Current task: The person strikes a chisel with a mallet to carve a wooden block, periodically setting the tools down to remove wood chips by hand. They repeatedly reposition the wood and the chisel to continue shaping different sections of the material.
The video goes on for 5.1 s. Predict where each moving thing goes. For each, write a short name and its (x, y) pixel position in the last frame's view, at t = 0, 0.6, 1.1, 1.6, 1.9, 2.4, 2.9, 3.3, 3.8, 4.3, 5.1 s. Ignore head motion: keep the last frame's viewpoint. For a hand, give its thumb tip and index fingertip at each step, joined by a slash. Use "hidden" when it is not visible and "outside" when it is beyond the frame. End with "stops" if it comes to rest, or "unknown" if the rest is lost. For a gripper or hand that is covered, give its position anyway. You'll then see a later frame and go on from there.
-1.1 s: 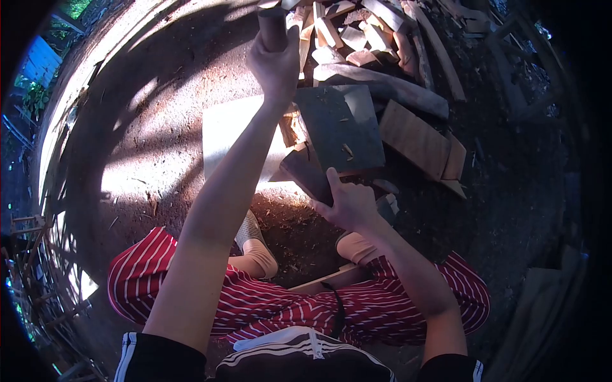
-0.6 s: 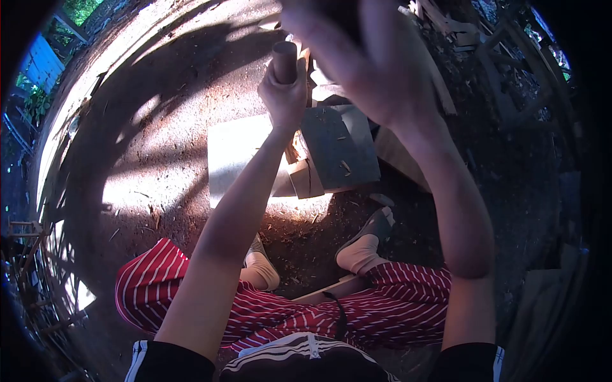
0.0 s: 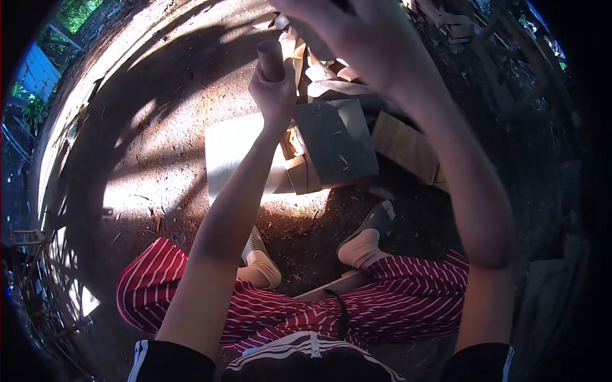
wooden-handled chisel: (273, 67) (273, 74) (289, 58) (239, 126) (146, 138) (169, 141) (187, 121) (205, 112) (211, 127) (216, 126) (263, 110)
dark wooden block mallet: (330, 8) (294, 43) (350, 131) (348, 136) stops
notched wooden workpiece: (298, 159) (298, 159) (298, 159) (293, 152) (301, 186) (308, 175) (305, 159) (300, 148) (293, 153) (293, 145) (293, 145)
curved flared wood piece: (441, 178) (441, 178) (441, 178) (441, 178) (441, 178) (441, 178) (441, 178) (441, 178) (441, 178) (441, 178) (460, 192)
left hand: (296, 68)/(284, 62) (299, 72)/(289, 65) (306, 58)/(295, 59) (255, 100)/(249, 108) (146, 97)/(148, 115) (172, 100)/(169, 118) (194, 87)/(191, 102) (217, 83)/(213, 98) (255, 87)/(240, 103) (256, 91)/(242, 103) (284, 88)/(269, 95)
right hand: (280, 30)/(296, 22) (304, 83)/(327, 53) (340, 153)/(360, 132) (297, 187)/(316, 153) (328, 213)/(304, 204) (312, 207)/(336, 180) (310, 197)/(329, 167) (302, 185)/(322, 154) (328, 192)/(314, 158) (443, 140)/(435, 111) (440, 208)/(450, 196)

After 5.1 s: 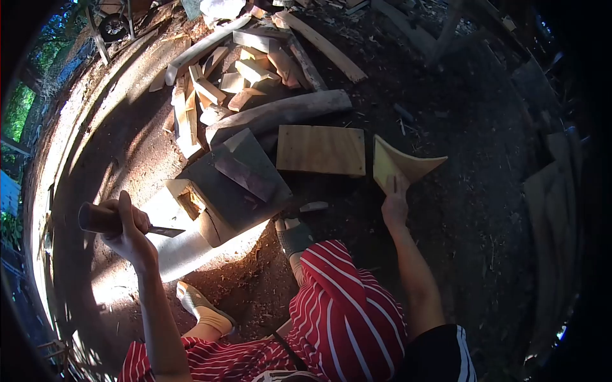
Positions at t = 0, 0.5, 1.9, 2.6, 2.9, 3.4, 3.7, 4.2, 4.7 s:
wooden-handled chisel: (120, 223) (102, 229) (121, 193) (130, 174) (127, 163) (119, 169) (119, 160) (118, 163) (123, 160)
curved flared wood piece: (400, 168) (385, 180) (368, 172) stops
left hand: (125, 194)/(120, 206) (109, 200)/(106, 211) (129, 170)/(127, 180) (138, 153)/(136, 165) (135, 144)/(134, 156) (126, 146)/(128, 157) (127, 141)/(128, 153) stops
right hand: (385, 194)/(391, 177) (349, 193)/(347, 180) (251, 185)/(227, 164) (250, 184)/(230, 159) (250, 184)/(234, 155) (251, 183)/(238, 156) stops

